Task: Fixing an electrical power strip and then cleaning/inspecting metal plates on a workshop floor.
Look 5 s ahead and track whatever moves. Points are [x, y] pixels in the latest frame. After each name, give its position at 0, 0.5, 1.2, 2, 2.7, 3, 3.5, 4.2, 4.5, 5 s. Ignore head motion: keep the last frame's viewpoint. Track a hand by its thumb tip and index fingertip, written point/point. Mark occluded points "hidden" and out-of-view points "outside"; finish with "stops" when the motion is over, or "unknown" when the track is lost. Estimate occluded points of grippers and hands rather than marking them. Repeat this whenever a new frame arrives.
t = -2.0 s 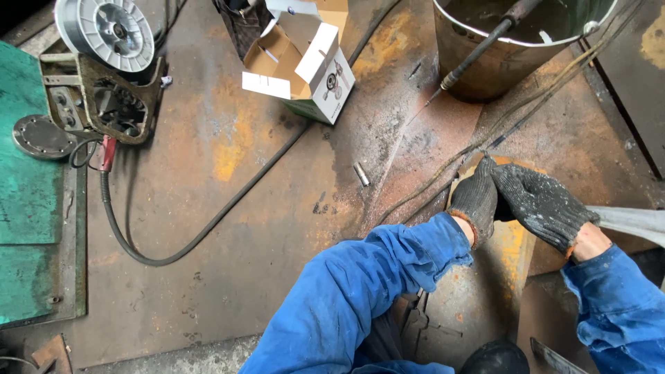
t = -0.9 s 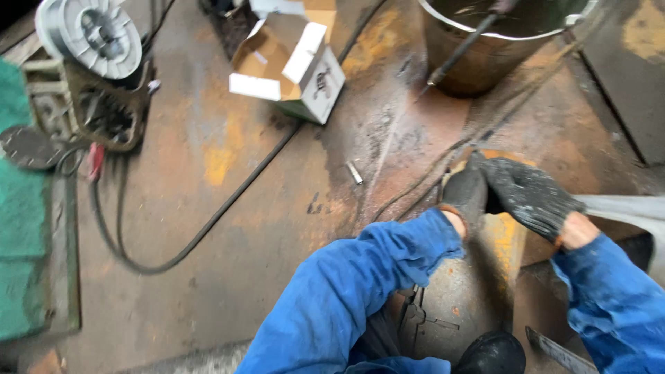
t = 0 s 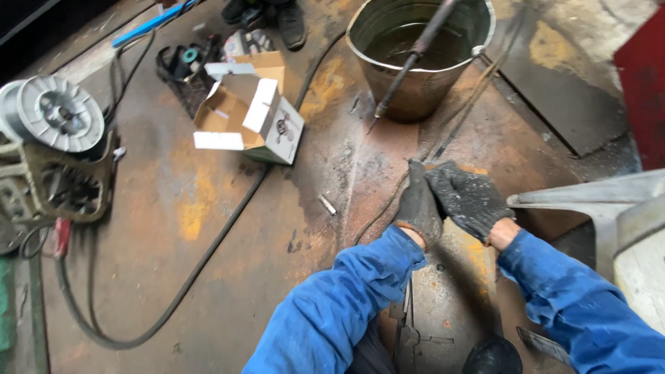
left hand: [407, 165]/[442, 166] [431, 157]/[461, 174] [435, 155]/[466, 167] [406, 142]/[463, 152] [404, 144]/[451, 152] [405, 148]/[453, 146] [408, 149]/[451, 146] [410, 156]/[450, 157] [410, 154]/[449, 156] [458, 189]/[456, 173]
right hand: [436, 181]/[433, 178] [439, 178]/[442, 182] [440, 176]/[444, 189] [432, 170]/[433, 174] [412, 185]/[423, 151] [420, 194]/[427, 156] [417, 188]/[422, 154] [421, 192]/[424, 158] [416, 191]/[422, 157] [405, 195]/[403, 169]

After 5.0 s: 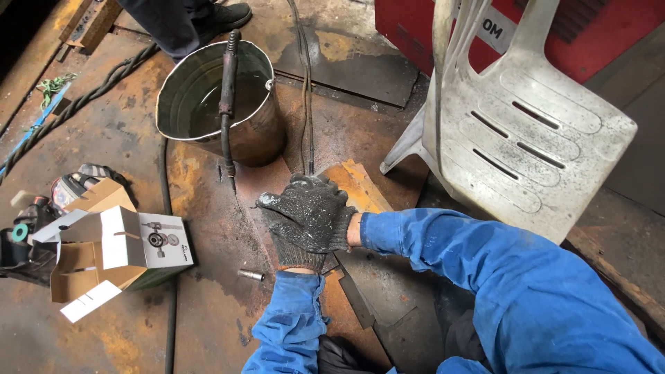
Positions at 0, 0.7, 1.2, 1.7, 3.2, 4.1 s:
left hand: [317, 203]/[311, 190] [282, 199]/[296, 184] [287, 196]/[302, 181] [325, 203]/[308, 182] [328, 207]/[307, 188] [289, 190]/[319, 183]
right hand: [291, 232]/[275, 211] [280, 203]/[277, 187] [276, 206]/[290, 200] [279, 203]/[289, 199] [287, 203]/[285, 194] [587, 106]/[567, 96]

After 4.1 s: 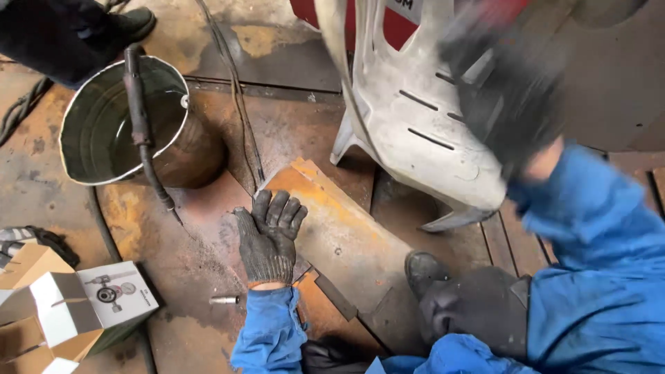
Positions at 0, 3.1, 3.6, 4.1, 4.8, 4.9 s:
white plastic chair: [436, 109] hidden hidden [620, 204] [482, 206] [482, 206]
left hand: [237, 214]/[267, 198] [259, 203]/[298, 185] [267, 196]/[304, 177] [273, 201]/[308, 183] [282, 201]/[319, 189] [278, 198]/[311, 182]

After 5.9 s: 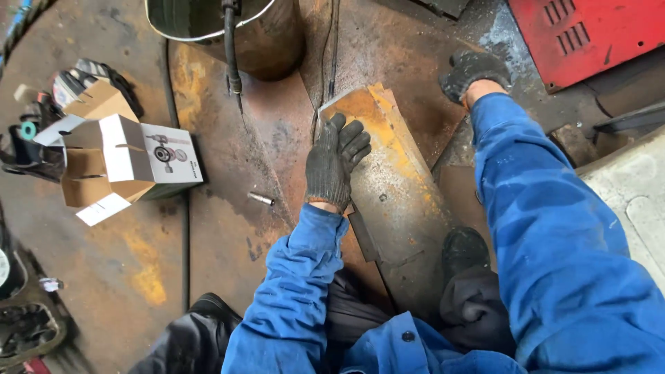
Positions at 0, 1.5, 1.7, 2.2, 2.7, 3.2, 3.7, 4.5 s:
left hand: [325, 126]/[342, 117] [292, 112]/[330, 101] [267, 117]/[324, 99] [265, 119]/[320, 108] [262, 131]/[309, 115] [262, 132]/[307, 115] [257, 128]/[307, 116] [252, 132]/[299, 118]
right hand: [441, 79]/[455, 57] [313, 85]/[321, 105] [293, 135]/[318, 153] [279, 140]/[304, 159] [296, 155]/[287, 147] [302, 158]/[289, 140] [312, 160]/[297, 146] [354, 132]/[344, 122]

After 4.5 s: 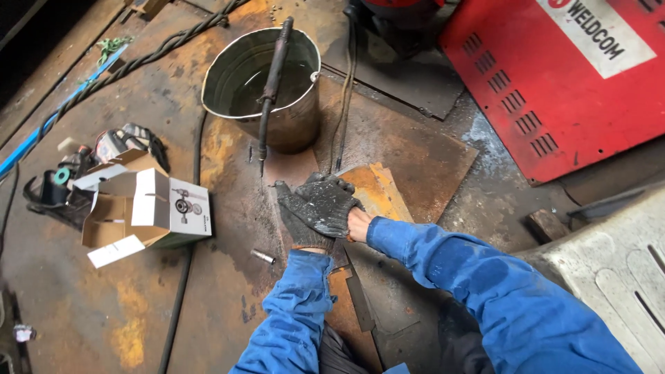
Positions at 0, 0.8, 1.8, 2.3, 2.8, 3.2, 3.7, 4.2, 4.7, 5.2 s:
right hand: [362, 195]/[353, 186] [290, 213]/[290, 208] [299, 196]/[324, 181] [292, 195]/[316, 189] [303, 199]/[313, 203] [293, 191]/[305, 197] [296, 205]/[310, 206] [265, 224]/[280, 220] [288, 202]/[307, 203] [291, 202]/[305, 201]

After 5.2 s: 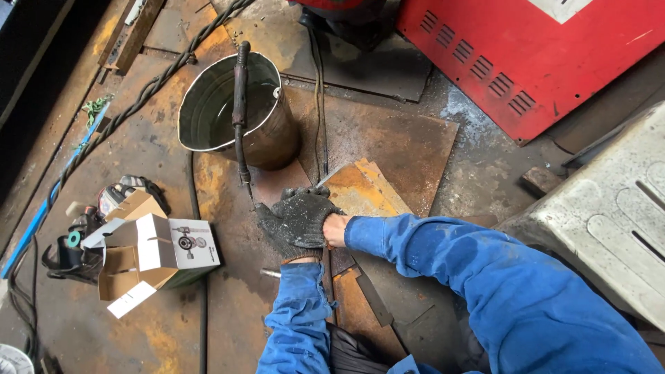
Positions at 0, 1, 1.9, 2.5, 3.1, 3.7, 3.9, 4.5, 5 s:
left hand: [258, 206]/[293, 193] [260, 203]/[292, 188] [262, 204]/[297, 183] [274, 203]/[305, 182] [277, 202]/[305, 185] [276, 204]/[302, 185] [322, 201]/[314, 190] [323, 203]/[309, 192] [290, 208]/[307, 193]
right hand: [265, 219]/[282, 215] [268, 221]/[284, 213] [286, 213]/[289, 207] [316, 218]/[294, 212] [338, 214]/[324, 210] [342, 212]/[327, 206] [338, 214]/[319, 209] [311, 216]/[295, 206] [330, 218]/[320, 216]

